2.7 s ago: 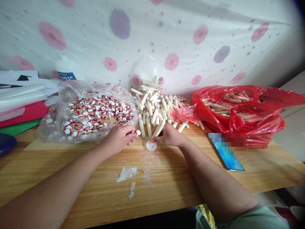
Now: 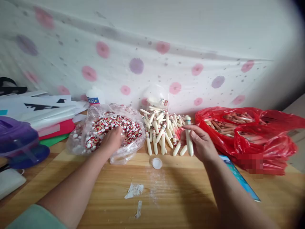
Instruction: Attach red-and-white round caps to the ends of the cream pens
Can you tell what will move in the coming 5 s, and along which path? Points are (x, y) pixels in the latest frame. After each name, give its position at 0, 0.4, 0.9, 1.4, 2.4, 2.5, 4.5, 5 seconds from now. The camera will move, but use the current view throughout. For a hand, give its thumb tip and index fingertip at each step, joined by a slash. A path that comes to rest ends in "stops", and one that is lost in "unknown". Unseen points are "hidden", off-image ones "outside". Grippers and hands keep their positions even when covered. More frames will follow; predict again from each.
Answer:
cream pen: (189, 137) (171, 149) (166, 152) (176, 145) (174, 154) (169, 150) hidden hidden
red-and-white round cap: hidden (143, 144) (145, 145) (151, 153) (152, 153) (149, 151) hidden hidden
red-and-white round cap: hidden hidden hidden hidden hidden hidden (120, 138) (135, 137)
left hand: (123, 135)/(123, 133) (145, 147)/(147, 143) (146, 149)/(145, 147) (151, 156)/(151, 155) (148, 155)/(151, 155) (148, 153)/(149, 152) (121, 140)/(125, 138) (138, 137)/(138, 137)
right hand: (192, 133)/(185, 126) (161, 152)/(161, 154) (159, 155)/(161, 158) (168, 144)/(170, 146) (159, 154)/(160, 154) (163, 151)/(161, 150) unknown

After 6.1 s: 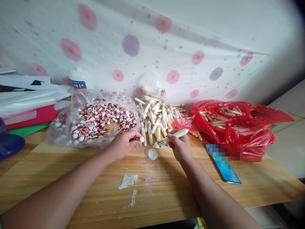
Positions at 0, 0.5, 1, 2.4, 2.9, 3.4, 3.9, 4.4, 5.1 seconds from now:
cream pen: (172, 137) (172, 139) (171, 146) hidden hidden hidden hidden hidden hidden
cream pen: hidden hidden hidden hidden hidden hidden (178, 142) (162, 145) (174, 130)
red-and-white round cap: (142, 139) (149, 147) (149, 152) hidden hidden hidden hidden hidden hidden
red-and-white round cap: hidden hidden hidden hidden hidden hidden (137, 132) (142, 139) (146, 143)
left hand: (143, 142)/(142, 142) (149, 149)/(148, 152) (150, 154)/(149, 157) (116, 129)/(126, 124) (120, 126)/(117, 128) (123, 122)/(122, 122) (140, 135)/(138, 133) (142, 142)/(141, 140) (148, 145)/(145, 145)
right hand: (166, 135)/(168, 139) (169, 136)/(171, 138) (161, 145)/(162, 148) (218, 108)/(215, 109) unknown

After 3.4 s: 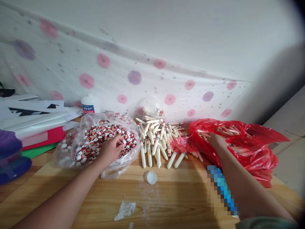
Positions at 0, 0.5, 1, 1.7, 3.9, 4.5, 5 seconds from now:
cream pen: hidden (176, 165) (161, 168) (171, 153) hidden hidden hidden
cream pen: hidden hidden hidden hidden (207, 147) (167, 165) (155, 162)
red-and-white round cap: hidden (137, 154) (141, 160) (145, 166) hidden hidden hidden
left hand: (124, 143)/(124, 143) (139, 157)/(138, 155) (142, 164)/(141, 162) (147, 168)/(145, 168) (115, 149)/(119, 150) (133, 150)/(131, 151) (137, 154)/(136, 155)
right hand: (205, 135)/(207, 135) (173, 164)/(175, 165) (155, 172)/(157, 176) (165, 151)/(168, 157) (206, 145)/(204, 147) (159, 171)/(161, 177) (149, 168)/(154, 172)

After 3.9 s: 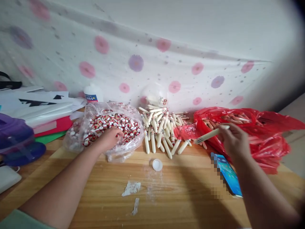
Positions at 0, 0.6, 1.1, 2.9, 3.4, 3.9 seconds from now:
cream pen: (212, 134) (169, 152) (158, 149) hidden (199, 163) (199, 163)
left hand: (119, 137)/(123, 137) (136, 136)/(133, 138) (140, 141)/(139, 141) unknown
right hand: (211, 132)/(209, 134) (161, 156)/(163, 161) (152, 153)/(157, 157) (185, 119)/(183, 116) unknown

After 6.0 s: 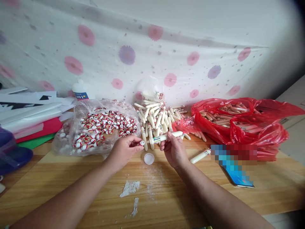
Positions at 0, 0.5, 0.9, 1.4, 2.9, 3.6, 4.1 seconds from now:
red-and-white round cap: (142, 143) (145, 147) (145, 150) hidden hidden hidden hidden
left hand: (145, 146)/(143, 144) (144, 150)/(145, 150) (146, 152)/(148, 153) (126, 131)/(125, 132) (107, 120)/(112, 140) (82, 142)/(135, 121) (98, 150)/(137, 126)
right hand: (168, 133)/(166, 138) (164, 137)/(164, 140) (159, 143)/(160, 147) (175, 124)/(169, 119) (204, 113)/(206, 112) (110, 169)/(116, 162) (114, 170)/(123, 165)

